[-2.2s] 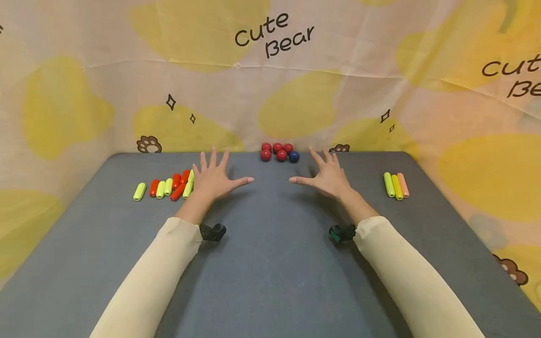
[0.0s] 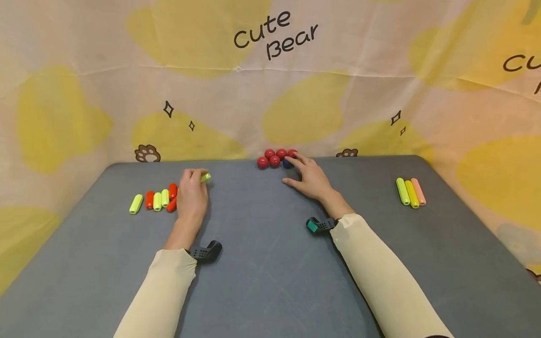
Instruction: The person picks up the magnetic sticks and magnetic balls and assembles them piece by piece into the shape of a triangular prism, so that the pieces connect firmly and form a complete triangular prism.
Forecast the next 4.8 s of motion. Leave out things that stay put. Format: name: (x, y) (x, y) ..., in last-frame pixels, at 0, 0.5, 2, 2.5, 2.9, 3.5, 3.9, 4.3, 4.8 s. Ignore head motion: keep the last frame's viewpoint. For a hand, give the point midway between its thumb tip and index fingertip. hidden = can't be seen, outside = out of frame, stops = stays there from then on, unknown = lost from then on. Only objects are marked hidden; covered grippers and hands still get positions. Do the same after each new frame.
blue magnetic ball: (287, 163) (288, 165) (284, 171) (291, 174) (295, 171) (296, 172) (295, 172) (297, 170) hidden
short neon green magnetic stick: (205, 177) (240, 178) (270, 175) (272, 174) (277, 170) stops
left hand: (201, 177) (239, 174) (272, 174) (263, 165) (255, 160) (262, 165) (262, 164) (264, 163) (270, 164)

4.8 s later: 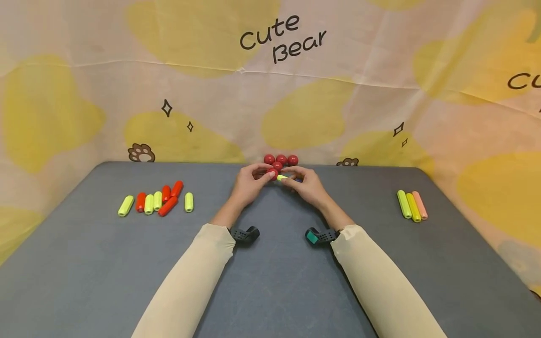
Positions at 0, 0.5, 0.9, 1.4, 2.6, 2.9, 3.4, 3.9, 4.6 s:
red magnetic ball: (272, 174) (279, 174) (277, 173) (280, 168) (284, 168) (284, 168) (298, 168) (311, 166) (310, 170)
short neon green magnetic stick: (282, 177) (291, 184) (290, 183) (293, 180) (296, 181) (295, 181) (299, 187) stops
short neon green magnetic stick: (188, 202) (188, 202) (189, 199) (189, 196) (275, 180) (276, 179) (282, 175) (294, 162) (292, 166)
left hand: (270, 169) (265, 172) (223, 189) (189, 193) (274, 178) (275, 179) (272, 172) (271, 165) (275, 160)
right hand: (277, 175) (280, 174) (278, 173) (281, 169) (284, 168) (284, 167) (286, 169) (297, 161) (294, 165)

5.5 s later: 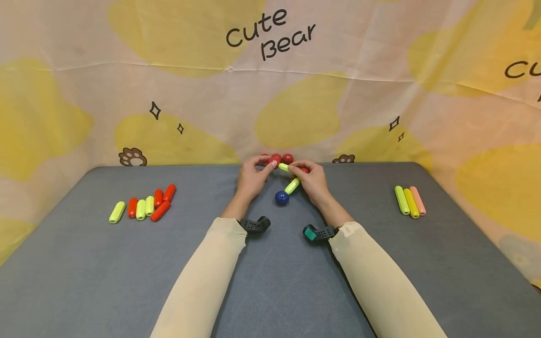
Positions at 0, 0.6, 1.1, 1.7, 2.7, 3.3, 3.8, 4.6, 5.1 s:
blue magnetic ball: (281, 198) (266, 201) (265, 200) (265, 200) (265, 200) (265, 200) (265, 200) (265, 200) (267, 204)
red magnetic ball: (304, 171) (298, 193) stops
short neon green magnetic stick: (292, 186) (283, 196) stops
short neon green magnetic stick: (285, 167) (289, 178) (289, 176) (289, 176) stops
short neon green magnetic stick: (141, 209) (141, 209) (141, 209) (139, 204) (138, 208) (126, 191) (209, 183) (266, 182) (272, 182)
left hand: (271, 160) (272, 161) (239, 183) (144, 192) (139, 202) (127, 184) (209, 176) (268, 176) (272, 181)

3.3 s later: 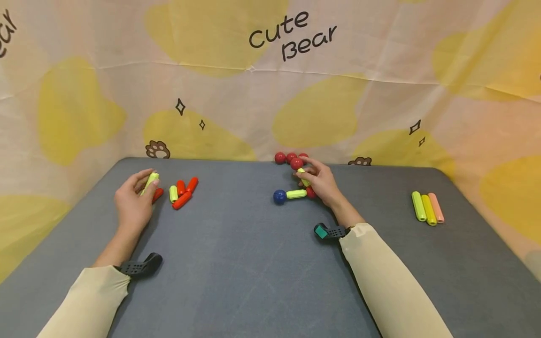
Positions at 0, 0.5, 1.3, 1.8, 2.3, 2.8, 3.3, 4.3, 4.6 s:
red magnetic ball: (297, 163) (296, 164) (296, 164) (292, 166) (290, 167) (289, 175) stops
short neon green magnetic stick: (303, 177) (303, 177) (303, 177) (301, 179) (302, 182) (298, 185) stops
short neon green magnetic stick: (151, 181) (226, 177) (281, 180) (287, 180) (286, 179) (285, 184) (284, 186) stops
left hand: (152, 174) (227, 171) (283, 174) (286, 180) (283, 179) (283, 181) (281, 182) (188, 188) (187, 192)
right hand: (295, 165) (294, 165) (294, 165) (294, 162) (289, 167) (287, 185) stops

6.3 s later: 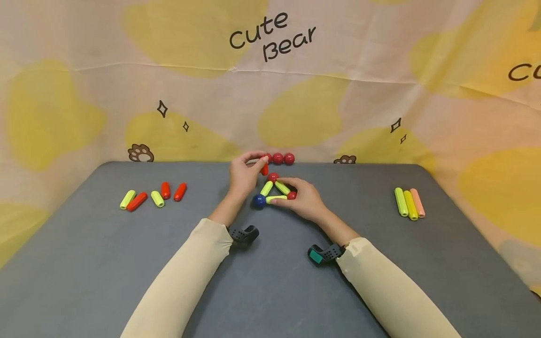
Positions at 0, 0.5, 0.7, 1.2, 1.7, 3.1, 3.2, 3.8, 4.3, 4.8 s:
blue magnetic ball: (259, 201) (259, 201) (259, 201) (259, 201) (259, 201) (249, 202) (246, 202) (241, 205) (242, 198) (244, 200)
red magnetic ball: (292, 195) (292, 195) (292, 195) (292, 195) (292, 195) (284, 199) (282, 203) (274, 214) (249, 229) (246, 233)
red magnetic ball: (273, 177) (273, 177) (273, 177) (273, 177) (273, 177) (269, 181) (267, 182) (265, 186) (271, 203) (272, 209)
short neon green magnetic stick: (276, 198) (276, 198) (276, 198) (276, 198) (276, 198) (265, 203) (263, 204) (257, 207) (245, 212) (244, 215)
short neon green magnetic stick: (282, 188) (282, 188) (282, 188) (282, 188) (282, 188) (277, 191) (275, 194) (270, 197) (263, 215) (261, 221)
short neon green magnetic stick: (266, 189) (266, 189) (266, 189) (266, 189) (266, 189) (260, 190) (259, 191) (255, 193) (256, 202) (258, 206)
short red magnetic stick: (265, 168) (273, 170) (273, 171) (272, 167) (272, 167) (271, 169) (270, 171) (268, 174) (275, 191) (276, 199)
short red magnetic stick: (180, 192) (180, 192) (180, 192) (180, 192) hidden (234, 190) (236, 190) (236, 191) (235, 188) (239, 190)
left hand: (264, 156) (271, 158) (272, 160) (240, 162) (188, 171) (234, 185) (237, 185) (239, 189) (238, 193) (240, 194)
right hand: (271, 190) (271, 190) (270, 190) (270, 190) (270, 190) (267, 195) (264, 197) (267, 187) (265, 205) (262, 212)

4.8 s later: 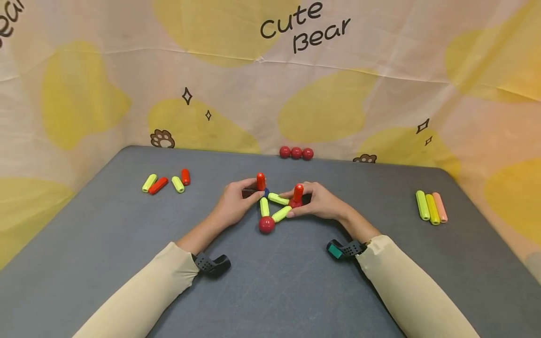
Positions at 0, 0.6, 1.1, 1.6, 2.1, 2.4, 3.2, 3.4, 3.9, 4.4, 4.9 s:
blue magnetic ball: (265, 192) (270, 181) (276, 176) stops
red magnetic ball: (266, 225) (266, 207) (266, 201) (266, 199) (259, 199) stops
red magnetic ball: (296, 204) (299, 196) (301, 193) (301, 194) (293, 198) stops
red magnetic ball: (308, 154) (308, 154) (308, 154) (308, 154) (308, 154) (308, 154) (308, 154) (308, 154) (304, 148) (278, 144) (276, 151)
short neon green magnetic stick: (265, 207) (268, 192) (272, 187) stops
short neon green magnetic stick: (281, 214) (282, 202) (283, 197) (283, 196) (276, 198) stops
short neon green magnetic stick: (278, 199) (284, 188) (287, 184) (288, 184) (284, 187) stops
short red magnetic stick: (298, 193) (301, 185) (303, 182) (303, 183) (295, 187) stops
short red magnetic stick: (261, 182) (270, 169) (275, 165) stops
short red magnetic stick: (186, 177) (196, 175) (204, 174) (256, 185) (263, 188) (260, 188) (258, 184) stops
left hand: (260, 187) (200, 169) (202, 174) (259, 183) (266, 187) (266, 186) (262, 185) stops
right hand: (281, 206) (283, 195) (285, 191) (285, 190) (281, 191) (278, 193) (310, 160) (306, 152) (300, 147) (277, 143) (277, 146)

